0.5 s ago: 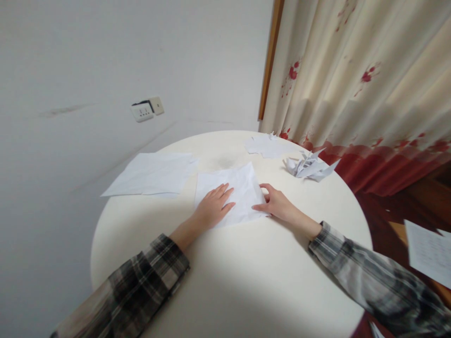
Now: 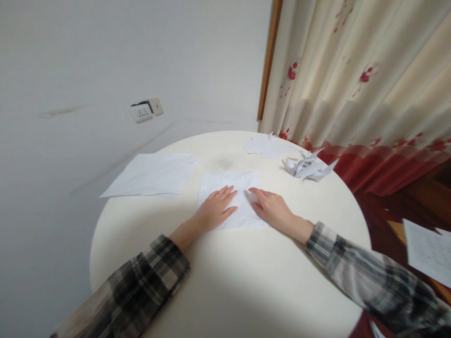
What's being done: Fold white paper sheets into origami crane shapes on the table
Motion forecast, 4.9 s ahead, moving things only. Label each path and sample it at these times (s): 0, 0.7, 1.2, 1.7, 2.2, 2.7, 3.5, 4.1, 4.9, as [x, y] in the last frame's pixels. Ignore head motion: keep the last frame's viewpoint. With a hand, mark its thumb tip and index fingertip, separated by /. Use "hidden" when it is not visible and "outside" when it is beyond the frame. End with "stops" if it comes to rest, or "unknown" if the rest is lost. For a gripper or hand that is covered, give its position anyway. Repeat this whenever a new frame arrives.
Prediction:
creased white paper sheet: [233, 199] [235, 198] [235, 198] [235, 195] [236, 195] [236, 195] [237, 195] [241, 214] [242, 217]
left hand: [235, 207]/[236, 192] [236, 208]/[242, 195] [234, 209]/[242, 196] [235, 202]/[243, 187] [236, 201]/[237, 189] [232, 198]/[230, 187] [224, 198]/[223, 186] [230, 196]/[223, 200] [229, 199]/[225, 185]
right hand: [255, 202]/[252, 190] [243, 228]/[234, 206] [242, 241]/[230, 213] [239, 231]/[235, 208] [238, 228]/[235, 206] [241, 228]/[236, 207] [243, 228]/[239, 207] [242, 217]/[248, 219] [241, 221]/[246, 222]

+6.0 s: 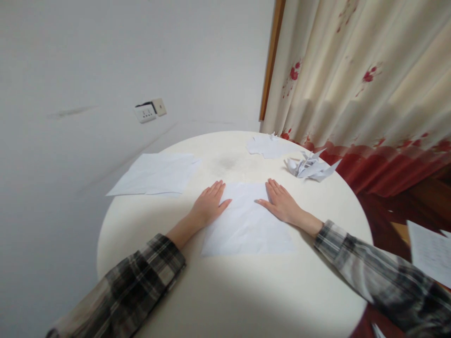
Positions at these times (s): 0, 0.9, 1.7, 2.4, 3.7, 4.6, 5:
creased white paper sheet: [245, 217] [244, 216] [245, 213] [244, 212] [246, 206] [246, 214] [247, 215]
left hand: [229, 200]/[226, 186] [229, 200]/[228, 186] [246, 221]/[249, 200] [244, 217]/[247, 198] [238, 211]/[235, 193] [241, 209]/[247, 200] [246, 216]/[241, 193]
right hand: [257, 203]/[265, 184] [258, 201]/[269, 182] [254, 198]/[260, 174] [244, 221]/[246, 193] [258, 202]/[263, 191] [251, 209]/[246, 208] [249, 217]/[244, 194]

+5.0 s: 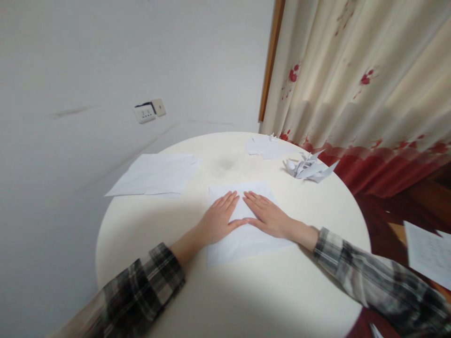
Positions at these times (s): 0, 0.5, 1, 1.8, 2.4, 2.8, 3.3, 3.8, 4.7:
creased white paper sheet: [245, 220] [251, 218] [252, 215] [256, 224] [252, 218] [165, 156] [148, 169] [149, 174] [149, 174]
white origami crane: [303, 168] [303, 168] [303, 168] [303, 168] [303, 168] [303, 168] [303, 168] [302, 166] [247, 190]
left hand: [244, 221]/[240, 198] [227, 203]/[217, 186] [223, 197]/[210, 185] [231, 199]/[223, 188] [224, 193]/[217, 188] [142, 171]/[136, 170] [157, 175]/[144, 158] [230, 187]/[234, 179] [247, 191]/[249, 185]
right hand: [247, 222]/[242, 199] [263, 203]/[266, 184] [265, 201]/[266, 182] [265, 207]/[266, 180] [266, 204]/[268, 178] [267, 201]/[268, 177] [270, 194]/[271, 175] [286, 174]/[299, 165] [258, 194]/[255, 177]

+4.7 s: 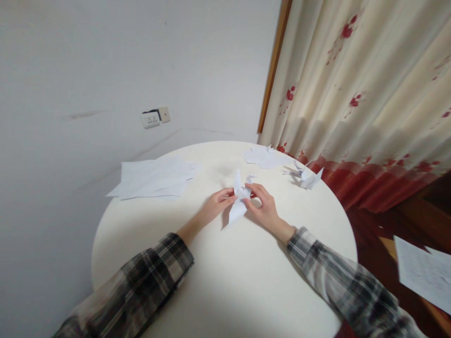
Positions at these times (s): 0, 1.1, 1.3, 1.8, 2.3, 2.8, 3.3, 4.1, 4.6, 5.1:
white origami crane: [240, 197] [243, 196] [244, 198] [244, 198] [243, 194] [238, 195] [237, 196] [238, 190] [236, 187] [238, 184]
left hand: [237, 197]/[240, 192] [233, 196]/[236, 196] [232, 197]/[237, 197] [236, 201]/[240, 195] [232, 197]/[237, 195] [232, 198]/[231, 190] [234, 194]/[227, 187] [234, 198]/[227, 185] [230, 195]/[228, 183] [229, 194]/[230, 181]
right hand: [246, 200]/[244, 185] [243, 201]/[245, 189] [243, 203]/[243, 197] [246, 201]/[244, 200] [249, 201]/[249, 193] [250, 202]/[243, 200] [247, 204]/[239, 202] [246, 203]/[243, 195] [235, 216]/[244, 187] [235, 212]/[242, 189]

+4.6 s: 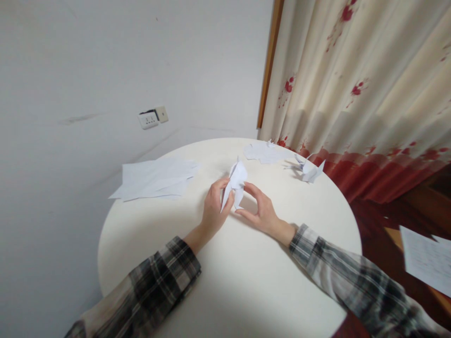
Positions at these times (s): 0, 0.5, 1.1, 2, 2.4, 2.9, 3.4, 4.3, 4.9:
white origami crane: [236, 185] [238, 182] [239, 184] [241, 190] stops
left hand: [230, 194]/[228, 182] [230, 192]/[230, 179] [229, 193]/[236, 177] [233, 197]/[239, 179] [234, 198]/[240, 180] [232, 196]/[238, 178] [235, 198]/[240, 179] [235, 198]/[238, 179] [232, 195]/[232, 178]
right hand: [236, 215]/[244, 185] [236, 210]/[243, 186] [237, 210]/[238, 191] [236, 213]/[230, 210] [238, 211]/[231, 208] [240, 210]/[232, 207] [238, 212]/[232, 211] [236, 216]/[230, 214] [241, 211]/[230, 207]

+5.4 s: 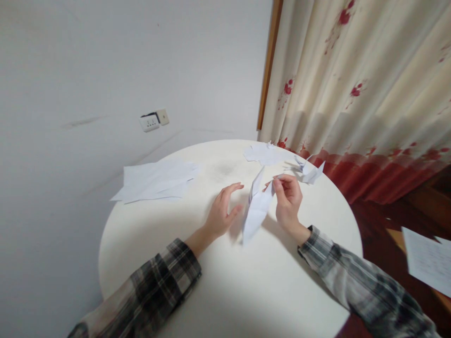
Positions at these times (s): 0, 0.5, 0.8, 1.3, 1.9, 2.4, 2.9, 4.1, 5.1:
white origami crane: [256, 206] [255, 215] [256, 210] [242, 201] [244, 203] [244, 200] [241, 199] [242, 215] [228, 203]
left hand: [242, 205]/[240, 186] [252, 210]/[254, 209] [249, 215]/[253, 202] [238, 204]/[241, 198] [240, 209]/[240, 197] [239, 206]/[242, 194] [240, 214]/[244, 206] [236, 202]/[238, 211] [230, 188]/[237, 197]
right hand: [275, 182]/[274, 181] [264, 187]/[262, 186] [266, 187]/[264, 184] [247, 197]/[255, 190] [243, 201]/[243, 196] [246, 198]/[247, 195] [245, 205]/[246, 198] [247, 214]/[242, 206] [245, 203]/[245, 201]

